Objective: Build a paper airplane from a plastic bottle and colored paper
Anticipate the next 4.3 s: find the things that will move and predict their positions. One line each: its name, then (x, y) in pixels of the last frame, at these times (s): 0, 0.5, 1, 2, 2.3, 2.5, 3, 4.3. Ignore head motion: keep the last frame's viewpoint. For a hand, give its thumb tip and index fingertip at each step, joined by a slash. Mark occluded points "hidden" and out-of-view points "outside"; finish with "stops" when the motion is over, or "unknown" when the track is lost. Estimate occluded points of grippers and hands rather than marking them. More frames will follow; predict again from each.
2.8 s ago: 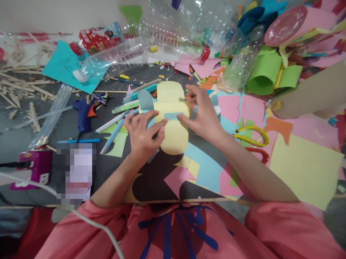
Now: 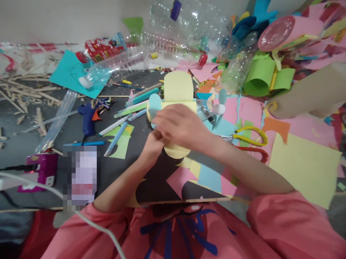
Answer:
bottle airplane with yellow paper wings: (180, 106) hidden hidden (171, 104) (171, 106) (171, 105) (171, 106) (171, 114)
light blue marker: hidden hidden hidden (218, 127) (193, 121) (195, 120) (191, 121) (217, 111)
scissors with red and yellow handles: (231, 140) (231, 140) (231, 140) (246, 132) (236, 131) stops
right hand: (156, 126)/(151, 127) (132, 118)/(131, 124) unknown

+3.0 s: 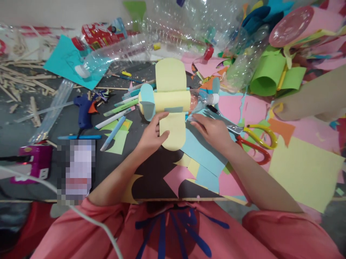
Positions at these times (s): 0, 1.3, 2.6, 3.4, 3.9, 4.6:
bottle airplane with yellow paper wings: (172, 101) (172, 110) stops
light blue marker: (192, 119) (221, 109) (182, 130) (187, 129) (191, 128) (197, 125)
left hand: (171, 133)/(168, 115) (164, 137)/(162, 125) (166, 140)/(162, 125) stops
right hand: (191, 122)/(189, 120) (208, 121)/(194, 121) (170, 132)/(169, 134) (175, 131)/(175, 134) (180, 130)/(182, 134) (185, 126)/(191, 131)

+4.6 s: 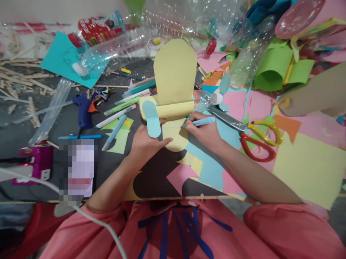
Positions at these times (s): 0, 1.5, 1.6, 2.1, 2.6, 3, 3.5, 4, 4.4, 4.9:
light blue marker: (200, 122) (207, 130) (207, 130) (206, 133) (203, 138) (200, 142) (196, 149) (192, 155) (198, 148) (196, 128)
left hand: (167, 139)/(163, 123) (170, 138)/(165, 124) (170, 138)/(165, 124) (162, 130)/(166, 124) (164, 132)/(166, 125) (169, 138)/(169, 125) (167, 134)/(168, 125) stops
right hand: (188, 124)/(194, 128) (197, 128)/(196, 130) (196, 128)/(196, 131) (195, 129)/(197, 136) (192, 135)/(195, 142) (190, 137)/(192, 146) (185, 144)/(186, 152) (182, 150)/(181, 156) (185, 145)/(184, 149) (186, 127)/(182, 124)

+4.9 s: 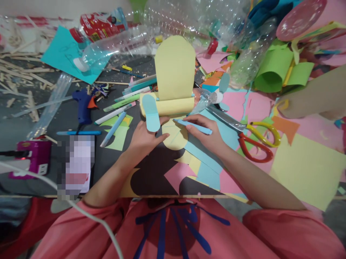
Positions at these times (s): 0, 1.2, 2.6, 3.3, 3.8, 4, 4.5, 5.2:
light blue marker: (195, 127) (192, 128) (191, 143) (194, 126) (195, 127) (197, 128) (202, 130) (206, 131)
right hand: (185, 125)/(182, 123) (183, 128)/(180, 127) (180, 143)/(180, 147) (184, 124)/(182, 124) (186, 126)/(183, 128) (188, 126)/(187, 131) (195, 130)/(193, 136) (200, 129)/(198, 136)

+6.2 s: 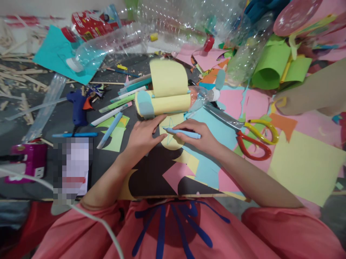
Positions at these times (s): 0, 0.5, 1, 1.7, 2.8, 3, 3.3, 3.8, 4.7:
light blue marker: (183, 132) (189, 135) (198, 135) (202, 124) (193, 122) (192, 122) (192, 122) (191, 126) (192, 126)
right hand: (175, 134)/(171, 134) (181, 134)/(180, 138) (191, 136)/(190, 140) (196, 122)/(192, 125) (184, 121)/(184, 121) (183, 121)/(182, 121) (183, 122)/(182, 122) (181, 125)/(181, 127) (181, 126)/(181, 128)

